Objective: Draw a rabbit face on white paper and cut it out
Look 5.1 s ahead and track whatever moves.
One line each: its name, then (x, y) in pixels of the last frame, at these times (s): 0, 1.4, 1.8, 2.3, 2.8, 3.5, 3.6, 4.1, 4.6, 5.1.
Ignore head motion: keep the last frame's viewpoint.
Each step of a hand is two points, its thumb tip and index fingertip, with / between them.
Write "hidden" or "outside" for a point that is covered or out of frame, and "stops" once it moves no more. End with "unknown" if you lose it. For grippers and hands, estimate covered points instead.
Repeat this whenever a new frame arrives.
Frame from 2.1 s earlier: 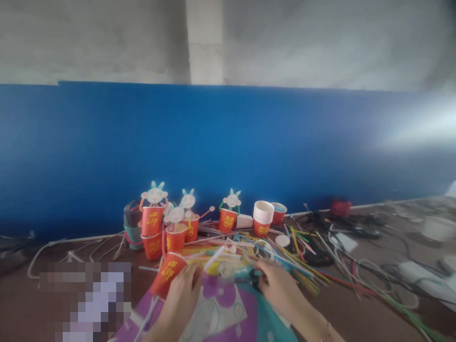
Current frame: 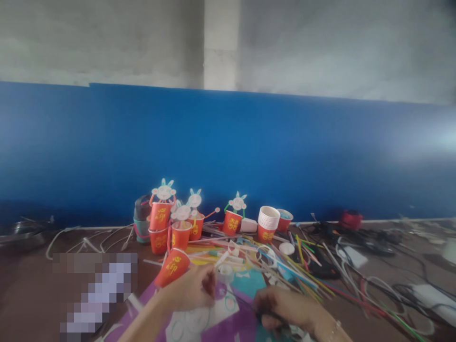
black-handled scissors: (265, 307) hidden (240, 300) (237, 304) (226, 276) stops
small white paper piece with green outline: hidden hidden hidden (216, 270) (212, 250) (215, 257) (215, 256) (214, 258) (217, 259) (218, 259)
left hand: (210, 307)/(213, 291) (212, 280)/(208, 266) (216, 279)/(214, 271) (218, 265)/(216, 270) (213, 250)/(208, 258) (216, 257)/(210, 267) (215, 256)/(210, 266) (218, 257)/(213, 271) (220, 259)/(215, 274) (220, 261)/(216, 275)

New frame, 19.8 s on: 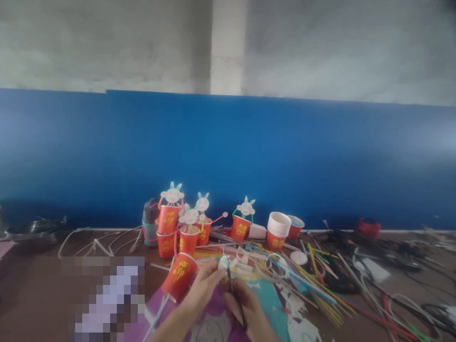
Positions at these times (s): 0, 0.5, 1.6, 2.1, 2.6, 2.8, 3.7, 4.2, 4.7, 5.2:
left hand: (228, 266)/(225, 278) (230, 269)/(228, 279) (224, 271)/(220, 283) (225, 269)/(219, 283) (230, 272)/(223, 286) (229, 273)/(223, 285) (229, 269)/(224, 284) (229, 271)/(221, 287) (227, 272)/(219, 286) (224, 273)/(215, 286)

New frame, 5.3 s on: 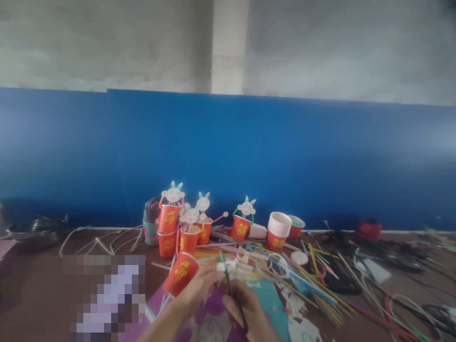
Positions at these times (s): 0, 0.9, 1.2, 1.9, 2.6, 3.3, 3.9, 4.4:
black-handled scissors: (229, 286) (229, 286) (228, 286) (227, 286) (245, 279) (236, 283) (239, 287) (261, 270)
white paper sheet with rabbit face drawing: (211, 330) (211, 330) (211, 330) (211, 330) (211, 330) outside (202, 335) (228, 274)
small white paper piece with green outline: (221, 267) (220, 267) (219, 267) (218, 268) (231, 281) hidden hidden hidden
left hand: (225, 272)/(215, 287) (225, 271)/(215, 286) (223, 272)/(214, 285) (221, 272)/(213, 285) (232, 275)/(223, 291) (203, 332)/(211, 313) (196, 325)/(195, 319) (221, 282)/(221, 279)
right hand: (222, 297)/(225, 301) (222, 297)/(225, 301) (221, 297)/(225, 302) (221, 301)/(225, 305) (229, 283)/(235, 279) (241, 295)/(235, 290) (228, 307)/(231, 294) (247, 270)/(252, 264)

